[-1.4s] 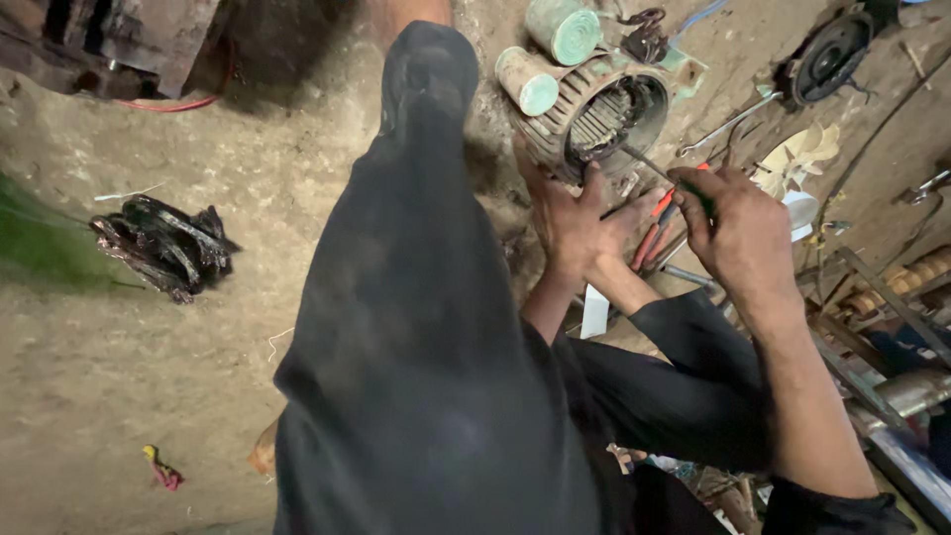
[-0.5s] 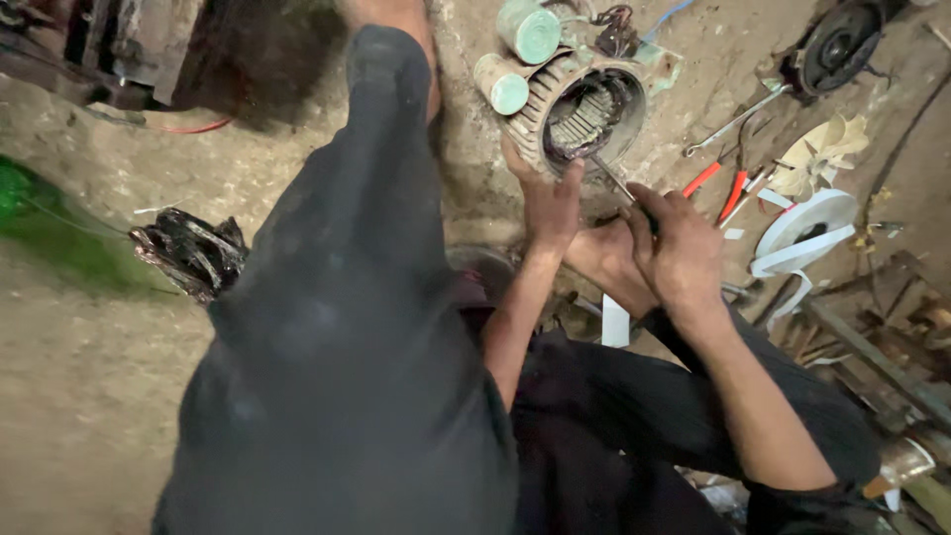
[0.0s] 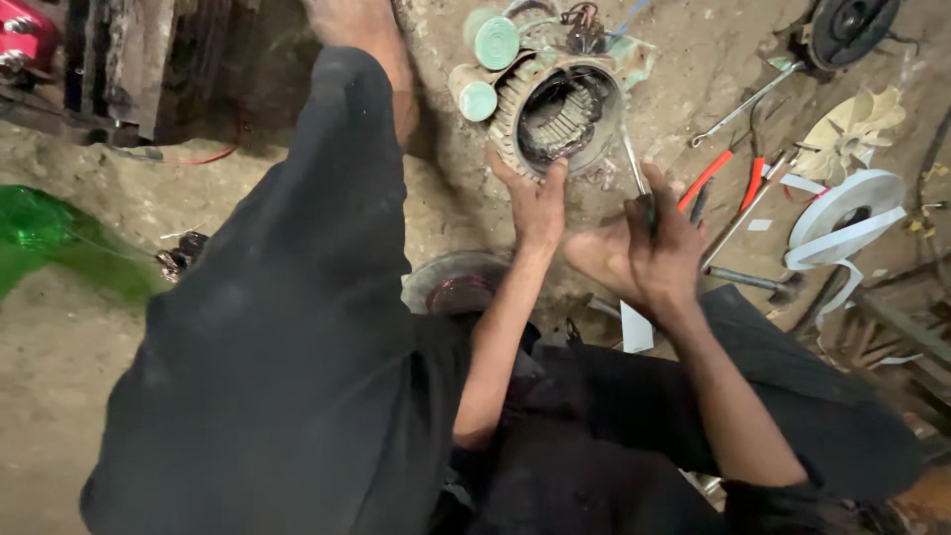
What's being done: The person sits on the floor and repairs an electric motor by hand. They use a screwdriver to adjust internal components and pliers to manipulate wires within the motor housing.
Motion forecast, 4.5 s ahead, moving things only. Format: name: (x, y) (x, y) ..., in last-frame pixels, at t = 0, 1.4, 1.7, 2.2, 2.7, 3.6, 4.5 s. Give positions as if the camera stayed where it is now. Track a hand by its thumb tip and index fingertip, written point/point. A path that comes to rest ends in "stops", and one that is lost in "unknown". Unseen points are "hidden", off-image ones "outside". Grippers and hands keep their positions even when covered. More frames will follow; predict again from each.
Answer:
green-handled screwdriver: (640, 184) (626, 198) (612, 184) (606, 194) (601, 201) (597, 194) (620, 201)
left hand: (565, 162)/(494, 136) (565, 163)/(493, 136) (561, 162)/(491, 130) (559, 165)/(491, 133) (558, 164)/(492, 133) (554, 161)/(487, 132) (572, 144)/(460, 116)
right hand: (632, 208)/(648, 171) (620, 223)/(626, 187) (612, 201)/(605, 171) (606, 217)/(603, 185) (601, 229)/(609, 193) (593, 214)/(596, 179) (610, 211)/(622, 196)

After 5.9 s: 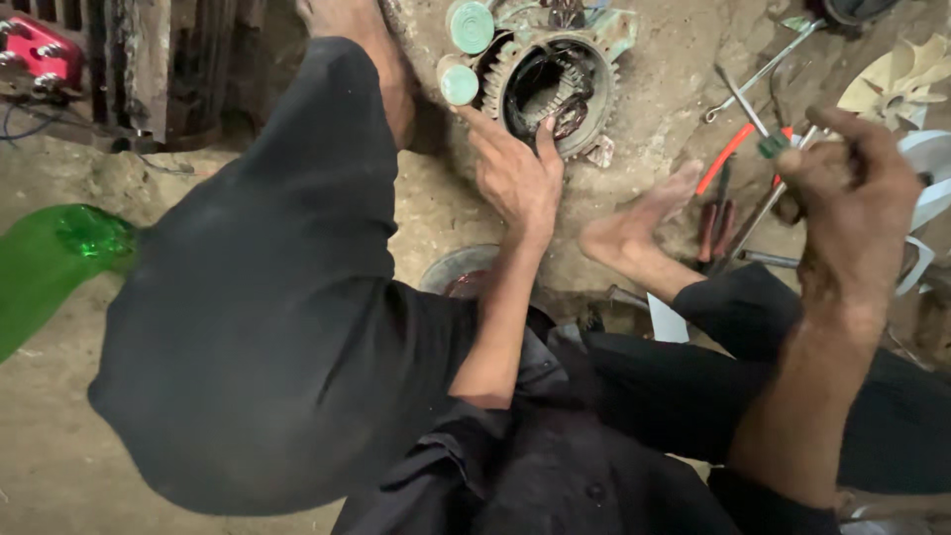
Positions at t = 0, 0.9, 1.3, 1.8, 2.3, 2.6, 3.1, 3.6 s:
ribbed motor housing with green capacitors: (550, 89) (555, 89) (576, 89) (581, 81) (581, 81) (579, 84) (577, 84) (543, 87)
green-handled screwdriver: (761, 129) (631, 93) (644, 79) (642, 77) (644, 76) (646, 89) (640, 85) (629, 86)
left hand: (549, 119)/(458, 107) (544, 129)/(482, 101) (583, 164)/(512, 123) (571, 156)/(521, 113) (576, 155)/(529, 112) (579, 154)/(527, 111) (576, 155)/(528, 113) (539, 160)/(476, 123)
right hand: (782, 161)/(815, 119) (597, 102)/(612, 101) (615, 99)/(619, 107) (593, 92)/(616, 78) (604, 99)/(619, 93) (613, 110)/(618, 96) (601, 102)/(603, 92) (599, 90)/(604, 107)

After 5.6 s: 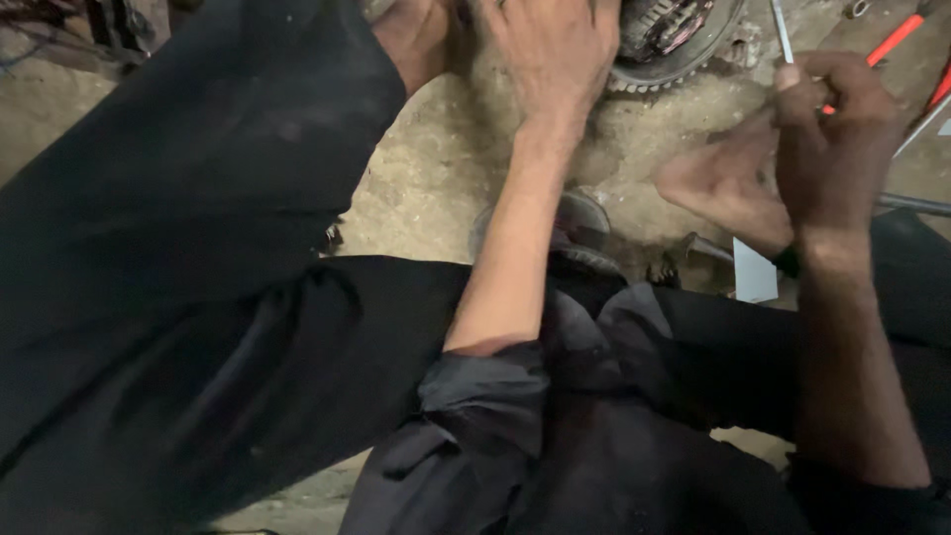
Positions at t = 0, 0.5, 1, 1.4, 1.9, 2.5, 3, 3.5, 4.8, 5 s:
ribbed motor housing with green capacitors: hidden hidden hidden outside outside outside outside outside (675, 6) (677, 2)
green-handled screwdriver: (789, 62) (766, 72) (763, 120) (725, 144) (728, 143) (764, 108) (725, 100) (710, 108) (702, 115) (701, 102)
right hand: (797, 75)/(790, 73) (768, 81)/(781, 62) (751, 123)/(763, 106) (719, 154)/(730, 134) (726, 156)/(727, 127) (752, 119)/(762, 93) (722, 111)/(728, 91) (706, 118)/(712, 97) (691, 138)/(705, 130) (693, 118)/(702, 95)

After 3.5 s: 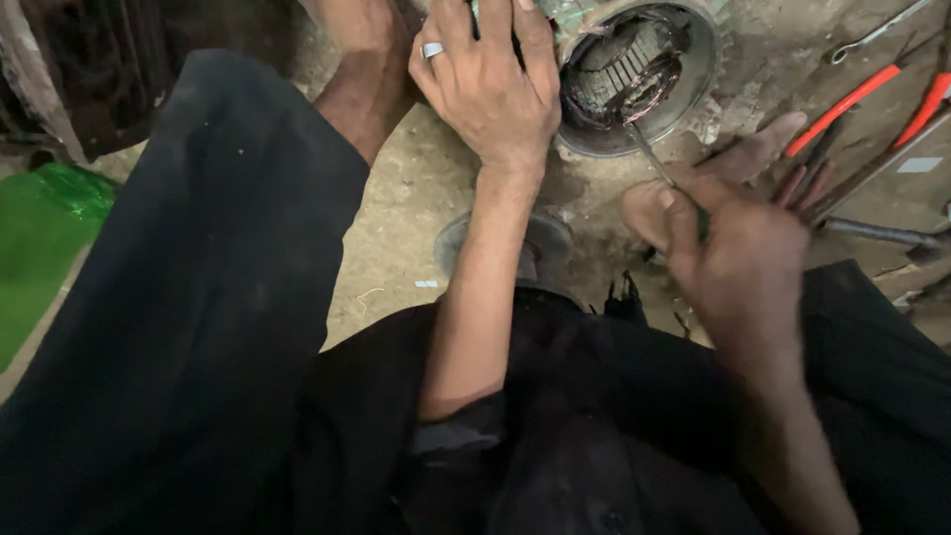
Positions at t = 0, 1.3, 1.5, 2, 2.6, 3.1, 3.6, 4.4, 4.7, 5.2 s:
ribbed motor housing with green capacitors: (630, 67) (641, 76) (643, 71) (638, 76) (601, 91) (599, 90) (602, 80) (611, 80) (609, 79) (617, 76)
green-handled screwdriver: (673, 184) (665, 182) (665, 178) (658, 185) (665, 185) (656, 175) (661, 187) (681, 190) (667, 186) (665, 190)
left hand: (522, 3)/outside outside outside outside (581, 9)/outside (578, 8)/outside (579, 1)/outside (603, 118)/outside (594, 116)/outside (567, 97)/outside
right hand: (669, 196)/(676, 171) (653, 208)/(667, 195) (657, 195)/(665, 168) (655, 207)/(673, 184) (645, 210)/(664, 207) (641, 188)/(656, 179) (646, 198)/(659, 168) (671, 202)/(687, 181) (655, 197)/(668, 172) (651, 202)/(664, 177)

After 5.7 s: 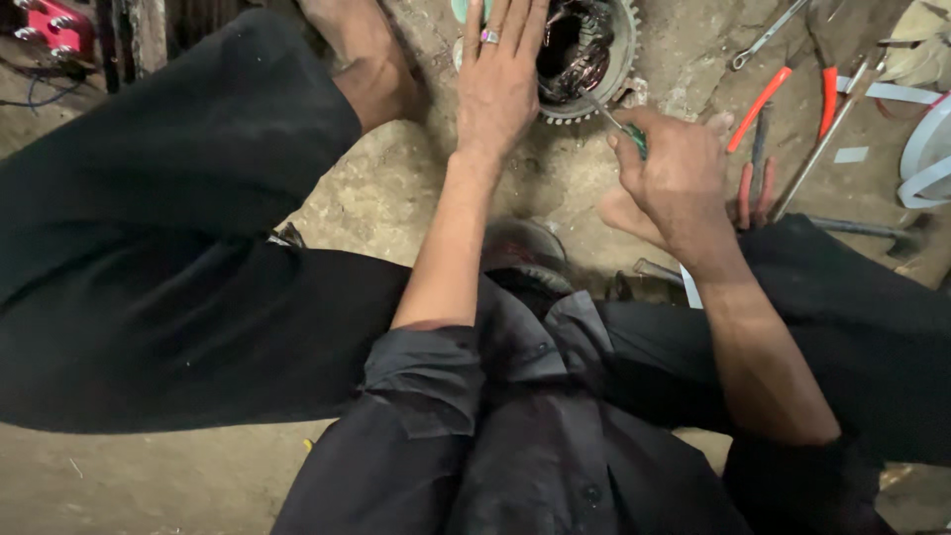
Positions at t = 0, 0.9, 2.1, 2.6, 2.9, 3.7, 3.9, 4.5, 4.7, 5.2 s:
ribbed motor housing with green capacitors: (576, 51) (579, 53) (579, 64) (574, 57) (574, 55) (574, 44) (575, 47) (574, 50) (580, 46) (546, 53)
green-handled screwdriver: (624, 128) (629, 146) (637, 50) (605, 58) (606, 107) (614, 74) (633, 50) (721, 125) (723, 149) (728, 189)
left hand: (523, 59)/outside (523, 32)/outside (521, 27)/outside (517, 30)/outside (513, 23)/outside (509, 13)/outside (512, 12)/outside (527, 27)/outside (554, 44)/outside (722, 219)/(723, 92)
right hand: (612, 134)/(619, 118) (600, 137)/(613, 112) (588, 21)/(597, 21) outside/(617, 57) (633, 62)/(605, 113) (660, 18)/(638, 73) outside/(659, 35) (772, 93)/(753, 110) (902, 115)/(878, 126) (818, 139)/(808, 154)

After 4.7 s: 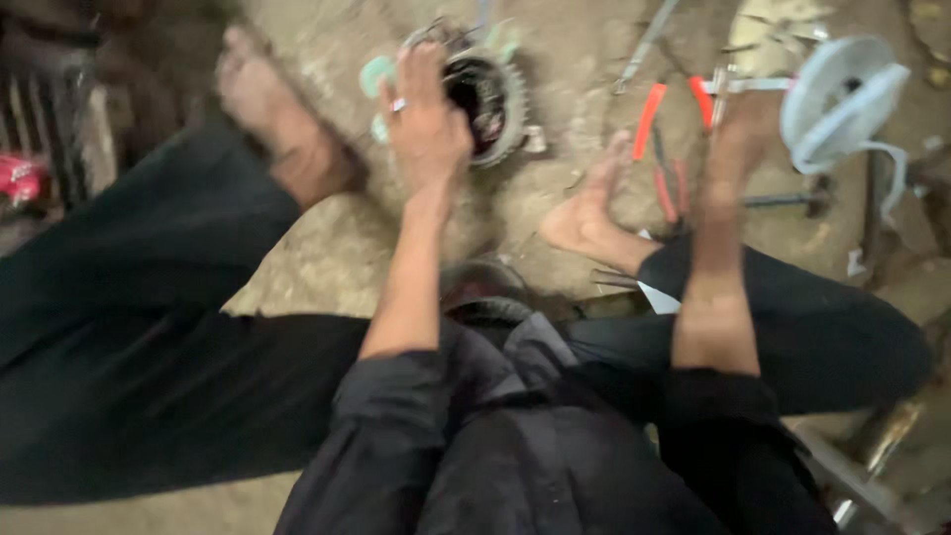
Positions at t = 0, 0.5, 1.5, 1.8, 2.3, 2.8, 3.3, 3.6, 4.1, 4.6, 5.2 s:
ribbed motor housing with green capacitors: (478, 107) (452, 118) stops
green-handled screwdriver: (622, 165) (642, 197) (642, 197) (642, 197) (642, 197) (642, 197) (642, 197) hidden hidden hidden hidden
orange-handled pliers: (676, 89) (676, 89) (676, 89) (698, 93) (646, 212) (529, 169) (514, 142) (525, 167) (532, 162) (526, 164) (519, 161)
left hand: (449, 111)/(432, 46) (558, 212)/(546, 128) (500, 226)/(489, 153) (515, 227)/(489, 179) (585, 237)/(565, 182) (547, 180)/(566, 173) (493, 143)/(533, 142) (480, 132)/(529, 148) (518, 156)/(525, 175) (533, 159)/(545, 161) (466, 147)/(507, 139)
right hand: (738, 113)/(726, 124) (692, 143)/(689, 155) (644, 142)/(663, 132) (671, 111)/(685, 121) (708, 267)/(699, 275) (528, 187)/(539, 211) (472, 137)/(486, 160) (480, 169)/(494, 199) (549, 196)/(564, 214) (556, 215)/(558, 210) (487, 183)/(501, 203)

